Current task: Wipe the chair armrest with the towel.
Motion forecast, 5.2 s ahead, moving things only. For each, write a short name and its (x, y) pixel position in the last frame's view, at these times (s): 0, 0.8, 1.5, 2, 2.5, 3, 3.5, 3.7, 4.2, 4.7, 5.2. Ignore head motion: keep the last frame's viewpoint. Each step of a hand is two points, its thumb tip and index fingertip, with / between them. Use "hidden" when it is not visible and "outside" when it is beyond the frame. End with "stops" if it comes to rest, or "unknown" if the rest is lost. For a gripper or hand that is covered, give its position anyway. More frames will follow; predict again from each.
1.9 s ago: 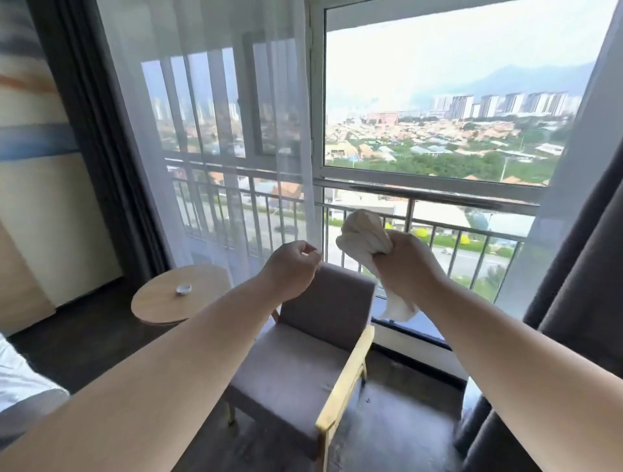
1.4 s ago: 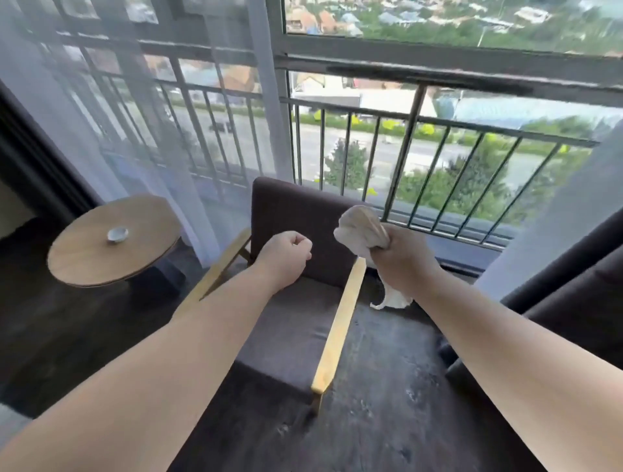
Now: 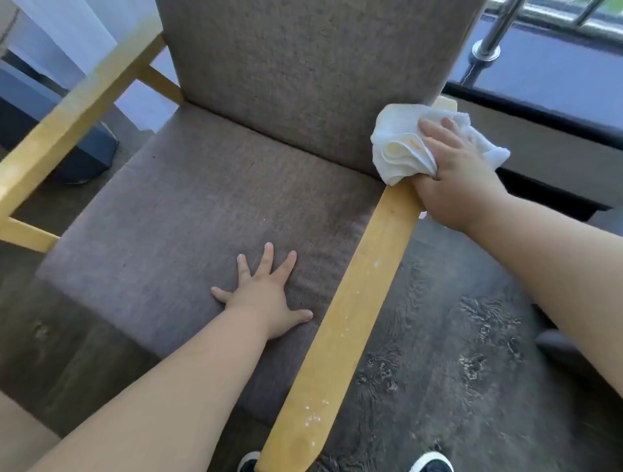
white towel: (417, 142) (332, 346) (350, 285) outside outside outside outside outside (93, 44) (44, 92) outside
left hand: (314, 312)/(293, 250) (267, 374)/(270, 294) (254, 379)/(266, 304) (238, 408)/(248, 342) (185, 410)/(195, 386) outside outside outside outside outside outside
right hand: (418, 173)/(397, 163) (323, 390)/(307, 350) (338, 312)/(351, 295) outside/(267, 465) outside/(184, 470) outside outside (3, 109)/outside (71, 69)/(115, 45) (34, 116)/(47, 111) outside

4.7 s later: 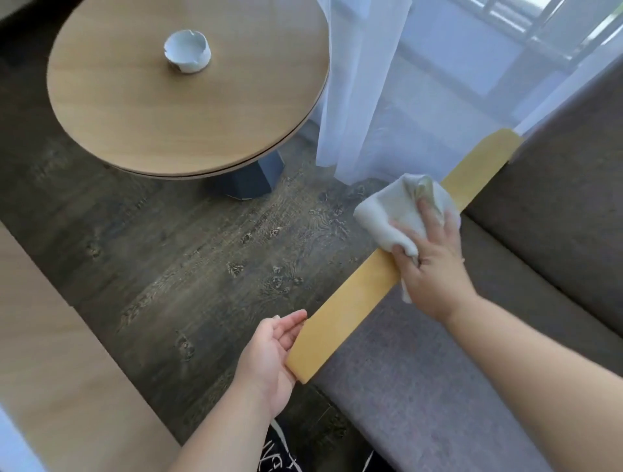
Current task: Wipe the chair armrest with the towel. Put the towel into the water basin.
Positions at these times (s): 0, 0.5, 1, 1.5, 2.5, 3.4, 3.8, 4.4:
white towel: (407, 216) (306, 332) (251, 431) hidden hidden hidden hidden hidden
left hand: (273, 321)/(302, 318) (279, 330)/(307, 327) (220, 396)/(267, 389) unknown
right hand: (397, 242)/(387, 225) (297, 376)/(285, 354) (272, 411)/(254, 414) unknown

